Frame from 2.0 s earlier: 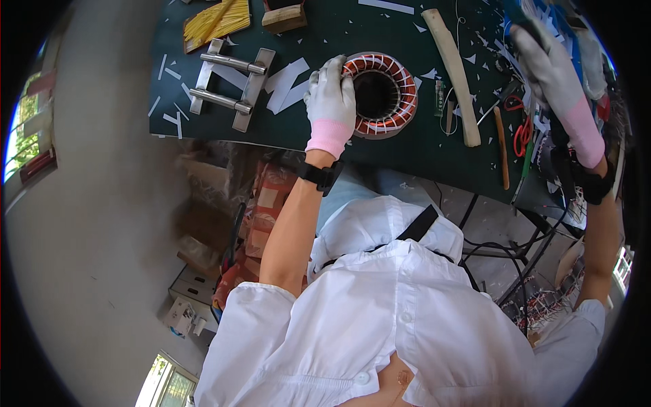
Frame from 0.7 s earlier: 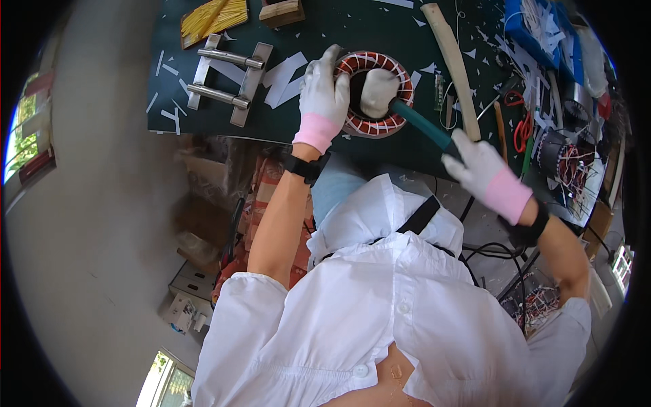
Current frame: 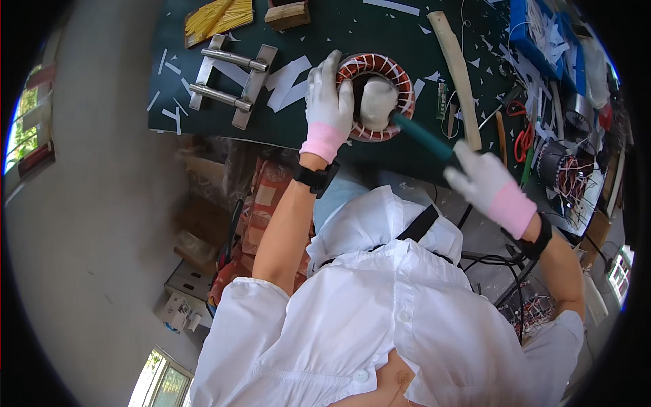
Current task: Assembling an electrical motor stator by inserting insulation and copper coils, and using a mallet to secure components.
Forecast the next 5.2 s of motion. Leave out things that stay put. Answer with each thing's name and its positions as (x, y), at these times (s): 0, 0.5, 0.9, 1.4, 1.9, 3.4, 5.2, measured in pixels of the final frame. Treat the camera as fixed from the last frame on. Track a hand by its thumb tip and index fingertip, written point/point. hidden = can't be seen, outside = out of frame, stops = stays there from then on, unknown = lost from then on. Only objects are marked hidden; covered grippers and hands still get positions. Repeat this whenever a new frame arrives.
motor stator with copper windings: (374, 96) (369, 98) (362, 92) (361, 94) (368, 98) (362, 104) (363, 111)
white mallet with green handle: (397, 116) (386, 105) (409, 108) (496, 74) stops
pale wooden stick: (458, 78) (458, 78) (458, 78) (458, 78) (466, 58) (427, 76) (418, 73)
left hand: (343, 88)/(331, 59) (336, 81)/(329, 58) (318, 67)/(318, 50) (283, 127)/(285, 114) (347, 85)/(350, 63) (377, 118)/(380, 104) (374, 131)/(379, 123)
right hand: (461, 149)/(467, 139) (465, 148)/(470, 129) (446, 169)/(450, 156) (475, 106)/(485, 85) (457, 92)/(464, 76) (438, 131)/(439, 115) (453, 111)/(450, 90)

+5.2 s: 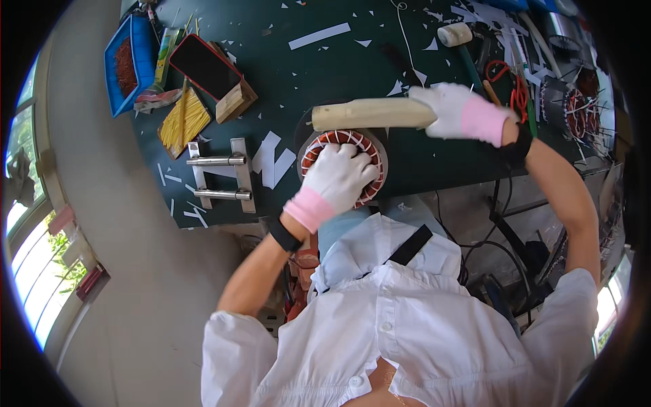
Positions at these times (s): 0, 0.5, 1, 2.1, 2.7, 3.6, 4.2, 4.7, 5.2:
motor stator with copper windings: (343, 161) (341, 156) (338, 155) (341, 157) (337, 156) (335, 140) (337, 144) stops
white mallet with green handle: (462, 49) (462, 49) (462, 49) (462, 49) (462, 49) (418, 113) (404, 135) (437, 125) (394, 119)
pale wooden stick: (372, 114) (371, 125) (376, 76) (354, 116) (404, 60) (436, 69) stops
left hand: (360, 178)/(362, 169) (358, 165)/(350, 150) (358, 173)/(357, 159) (361, 174)/(363, 161) (282, 176)/(282, 168) (373, 165)/(355, 151) (366, 173)/(360, 154) (377, 158)/(361, 153) (379, 151)/(363, 148)
right hand: (432, 118)/(421, 94) (417, 156)/(416, 134) (428, 104)/(426, 85) (415, 130)/(410, 115) (427, 94)/(431, 75) (435, 110)/(440, 68) (418, 131)/(421, 89) (423, 130)/(431, 85) (417, 117)/(416, 62)

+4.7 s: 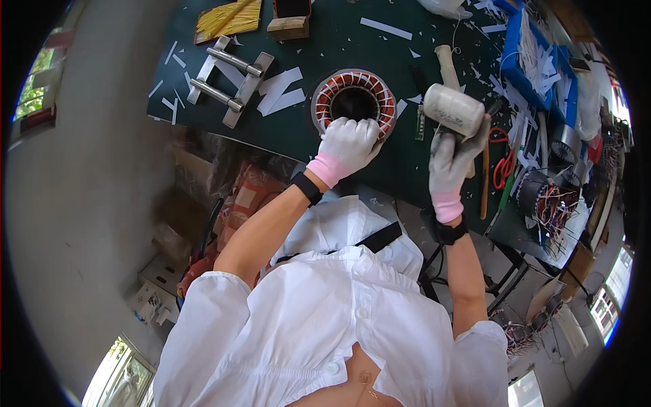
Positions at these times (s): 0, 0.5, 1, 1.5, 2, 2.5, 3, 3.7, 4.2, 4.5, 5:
white mallet with green handle: (451, 118) (425, 93) (406, 86) (393, 44) (459, 88) (443, 84) stops
red-handled scissors: (506, 165) (506, 165) (506, 165) (506, 165) (506, 165) (506, 165) (506, 165) (415, 141) (404, 144) (399, 148) (490, 155)
left hand: (374, 139)/(366, 125) (378, 136)/(369, 124) (335, 123)/(326, 93) (329, 109)/(343, 81) (288, 121)/(296, 113) (283, 183)/(288, 177) (295, 148)/(294, 135) (334, 116)/(321, 88) (334, 116)/(323, 88) (330, 116)/(323, 86) (319, 96)/(328, 76)
right hand: (428, 130)/(452, 102) (430, 116)/(453, 78) (414, 103)/(425, 64) (392, 80)/(392, 35) (471, 110)/(471, 100) (492, 140)/(506, 136) (498, 130)/(502, 111) (422, 139)/(398, 125) (419, 143)/(390, 131) (413, 149)/(393, 134) (489, 157)/(496, 142)

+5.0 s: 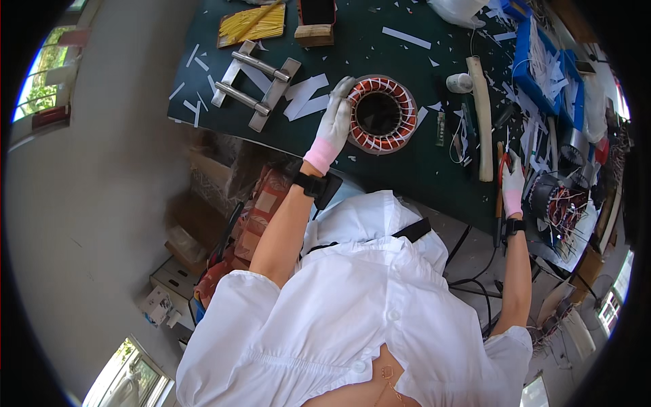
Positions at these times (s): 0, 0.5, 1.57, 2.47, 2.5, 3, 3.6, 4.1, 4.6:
white mallet with green handle: (463, 96) (463, 96) (427, 106) (407, 75) (417, 42) (455, 49) (435, 141) (441, 139) (468, 114)
left hand: (348, 103)/(356, 84) (352, 126)/(335, 98) (384, 150)/(363, 116) (370, 157)/(364, 116) (375, 160)/(363, 117) (376, 156)/(366, 111) (385, 153)/(375, 134) (374, 153)/(369, 133) (383, 154)/(386, 131)
right hand: (504, 162)/(510, 148) (476, 139)/(487, 121) (449, 143)/(445, 139) (451, 111)/(455, 122) (468, 79)/(467, 95) (453, 117)/(455, 119) (449, 182)/(458, 174) (441, 167)/(442, 166) (461, 154)/(465, 149)

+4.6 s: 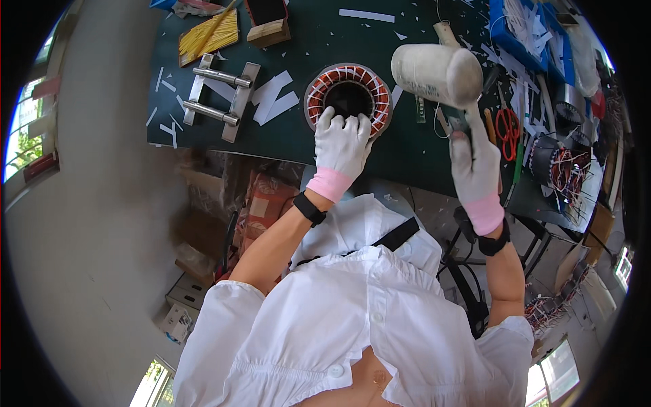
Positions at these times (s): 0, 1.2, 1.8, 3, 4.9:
white mallet with green handle: (444, 86) (421, 85) (442, 74) (449, 71) (449, 71)
left hand: (364, 142)/(362, 118) (354, 159)/(321, 112) (364, 156)/(348, 123) (312, 114)/(310, 93) (334, 123)/(340, 111)
right hand: (445, 132)/(450, 126) (445, 103)/(441, 117) (447, 108)/(442, 113) (367, 142)/(371, 118) (421, 98)/(412, 109)

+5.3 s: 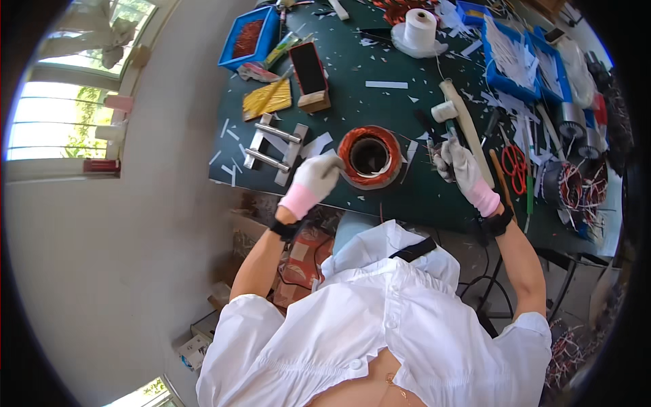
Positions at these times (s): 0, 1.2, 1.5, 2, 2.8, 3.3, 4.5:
white insulation paper strips: (316, 146) (316, 146) (316, 146) (333, 144) (286, 152) (285, 148) (427, 134)
left hand: (330, 168)/(334, 166) (347, 192)/(347, 198) (284, 182)/(281, 167) (323, 148)/(324, 141) (287, 149)/(287, 148) (282, 148)/(280, 146) (341, 123)/(340, 106)
right hand: (455, 143)/(449, 167) (454, 139)/(435, 142) (413, 216)/(402, 204) (414, 229)/(409, 222) (341, 166)/(334, 152) (340, 174)/(342, 174) (510, 150)/(512, 147)

